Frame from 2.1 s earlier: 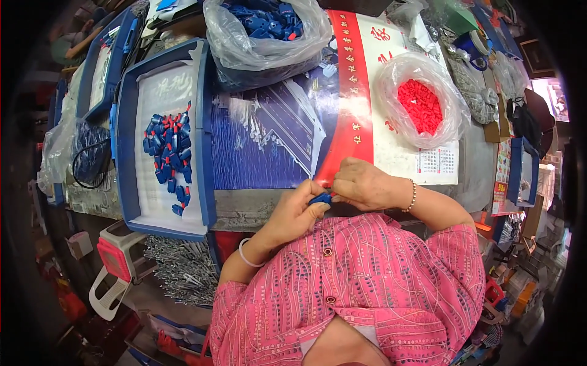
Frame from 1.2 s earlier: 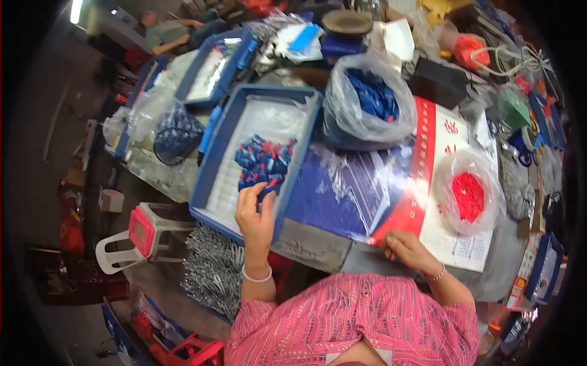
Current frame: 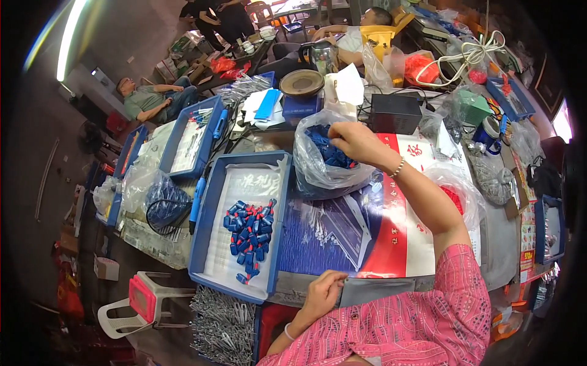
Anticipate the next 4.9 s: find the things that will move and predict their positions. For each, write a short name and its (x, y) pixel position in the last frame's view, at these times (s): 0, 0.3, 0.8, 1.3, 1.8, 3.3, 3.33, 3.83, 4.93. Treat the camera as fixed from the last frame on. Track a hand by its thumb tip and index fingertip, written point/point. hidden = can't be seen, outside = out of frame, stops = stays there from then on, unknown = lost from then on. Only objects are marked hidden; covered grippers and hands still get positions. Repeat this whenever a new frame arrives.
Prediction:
blue plastic nozzle piece: hidden hidden hidden (346, 235) (350, 251) (369, 272) (369, 273) (368, 275) (368, 264)
left hand: (335, 282)/(345, 275) (337, 278)/(346, 272) (344, 279)/(350, 271) (341, 258)/(338, 239) (348, 254)/(347, 245) (372, 279)/(374, 271) (370, 279)/(372, 271) (370, 279)/(371, 274) (371, 269)/(372, 264)
right hand: (335, 141)/(335, 136) (329, 150)/(327, 140) (341, 141)/(339, 132) (352, 229)/(349, 222) (364, 257)/(365, 248) (405, 262)/(403, 259) (405, 262)/(403, 259) (447, 215)/(447, 211) (432, 212)/(433, 207)

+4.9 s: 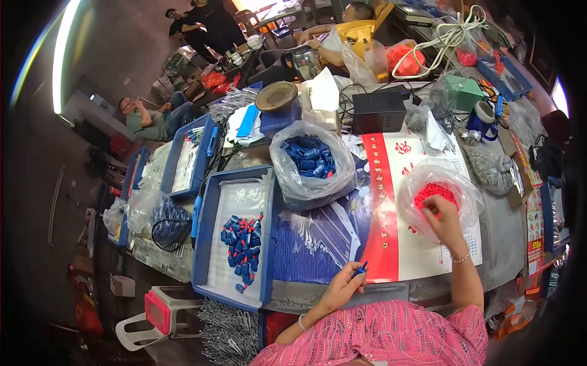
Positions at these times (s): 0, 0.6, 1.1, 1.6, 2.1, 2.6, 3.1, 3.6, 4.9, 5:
blue plastic nozzle piece: (360, 270) (362, 275) (356, 273) (360, 272) (352, 268) (348, 259) (349, 260) (345, 265) (362, 274) (362, 274)
small red cap: hidden hidden hidden (385, 241) (374, 258) (360, 260) (360, 262) hidden (370, 262) (371, 263)
left hand: (363, 275)/(365, 270) (364, 280)/(365, 275) (359, 278)/(361, 272) (362, 277)/(364, 271) (367, 269)/(365, 260) (355, 261)/(359, 261) (352, 260)/(357, 261) (358, 265)/(359, 264) (361, 274)/(366, 273) (360, 275)/(366, 274)
right hand: (424, 213)/(425, 208) (441, 204)/(442, 199) (393, 236)/(396, 228) (390, 238)/(384, 237) (380, 251)/(372, 244) (367, 261)/(363, 250) (362, 267)/(359, 256) (373, 261)/(370, 254) (376, 256)/(370, 257) (376, 259)/(370, 259)

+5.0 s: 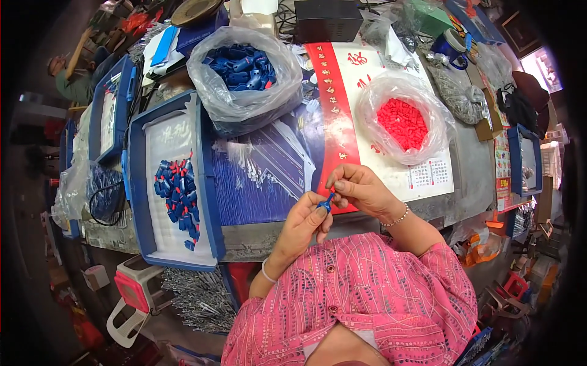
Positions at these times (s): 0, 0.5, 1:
small red cap: (333, 190) (328, 187) (335, 209)
right hand: (339, 184)/(331, 185) (334, 185)/(330, 184) (345, 210)/(342, 201)

